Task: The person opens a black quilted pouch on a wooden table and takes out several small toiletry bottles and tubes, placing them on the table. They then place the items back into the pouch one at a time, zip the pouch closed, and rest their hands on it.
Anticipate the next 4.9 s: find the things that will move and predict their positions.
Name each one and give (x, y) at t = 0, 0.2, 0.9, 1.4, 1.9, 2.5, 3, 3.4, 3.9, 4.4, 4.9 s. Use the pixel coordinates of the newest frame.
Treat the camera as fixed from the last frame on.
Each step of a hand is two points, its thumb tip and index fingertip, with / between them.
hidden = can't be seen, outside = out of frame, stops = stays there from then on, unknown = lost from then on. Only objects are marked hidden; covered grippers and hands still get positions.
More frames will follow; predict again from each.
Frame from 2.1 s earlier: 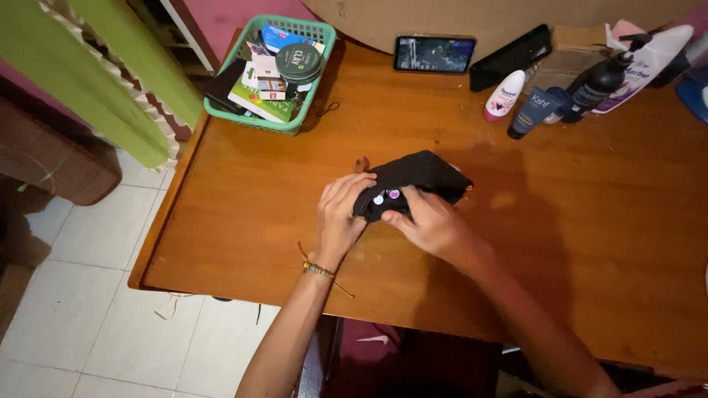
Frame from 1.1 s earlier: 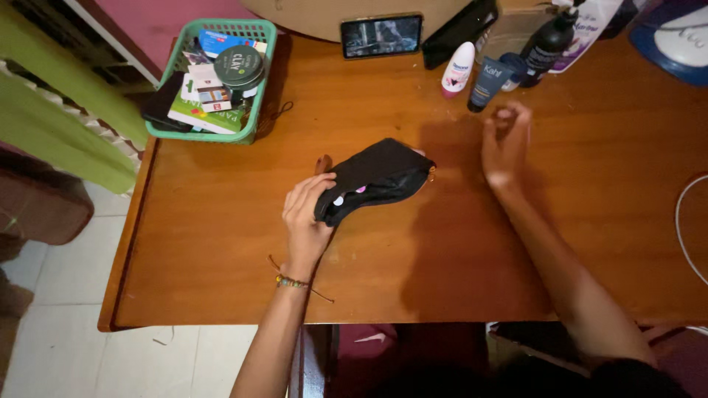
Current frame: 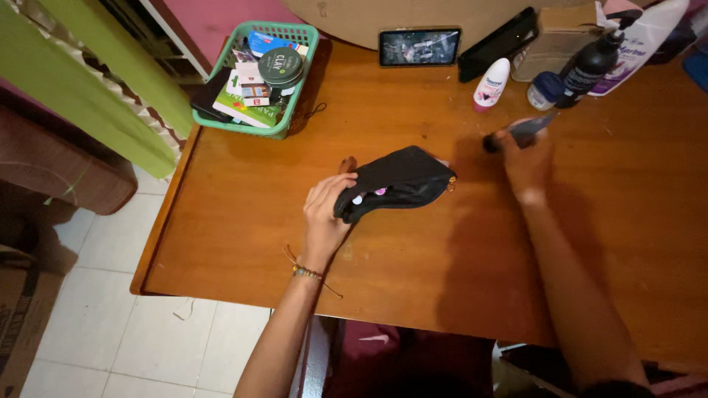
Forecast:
dark blue Kahf tube: (519, 133) (511, 126) (397, 198) (387, 202) (369, 193) (387, 176) (390, 177) (391, 175) (394, 173) (389, 184) (377, 193)
white and pink deodorant bottle: (491, 84) (491, 84) (491, 84) (491, 84) (491, 84) (491, 84) (491, 84) (487, 83) (499, 76) (437, 172) (421, 181)
right hand: (498, 134)/(513, 125) (503, 132)/(518, 113) (399, 226)/(417, 204) (388, 244)/(404, 195) (405, 223)/(406, 183) (425, 172)/(429, 149) (505, 83)/(507, 64) (493, 84)/(517, 58) (491, 84)/(512, 64) (454, 182)/(445, 157) (433, 192)/(424, 172)

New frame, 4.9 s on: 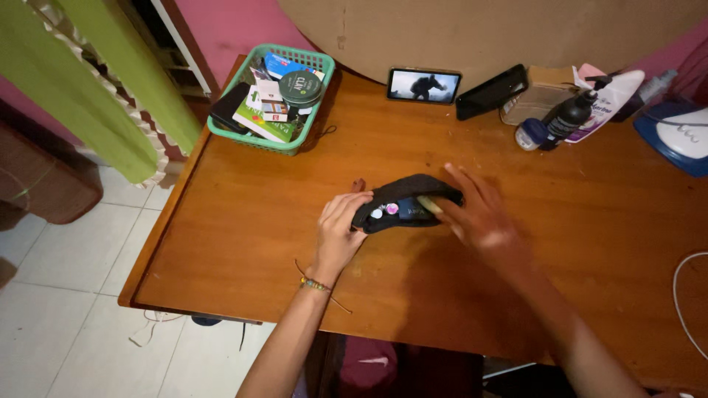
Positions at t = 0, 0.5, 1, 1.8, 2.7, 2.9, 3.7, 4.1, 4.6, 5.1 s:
black quilted pouch: (405, 202) (401, 201) (399, 216) (399, 237) (395, 238) (395, 239) (390, 229) (385, 204) (385, 209) (383, 211)
left hand: (372, 222)/(367, 198) (373, 219)/(366, 196) (385, 253)/(400, 229) (447, 182)/(432, 172) (437, 182)/(426, 190) (437, 183)/(426, 189) (420, 168)/(406, 176) (392, 137)/(381, 151) (402, 151)/(389, 163) (398, 159)/(397, 153)
right hand: (440, 217)/(435, 198) (436, 219)/(440, 184) (440, 201)/(437, 177) (440, 200)/(439, 193) (438, 202)/(442, 202) (437, 205)/(440, 202) (429, 223)/(429, 220) (427, 237)/(435, 238) (424, 232)/(436, 234) (419, 230)/(434, 235)

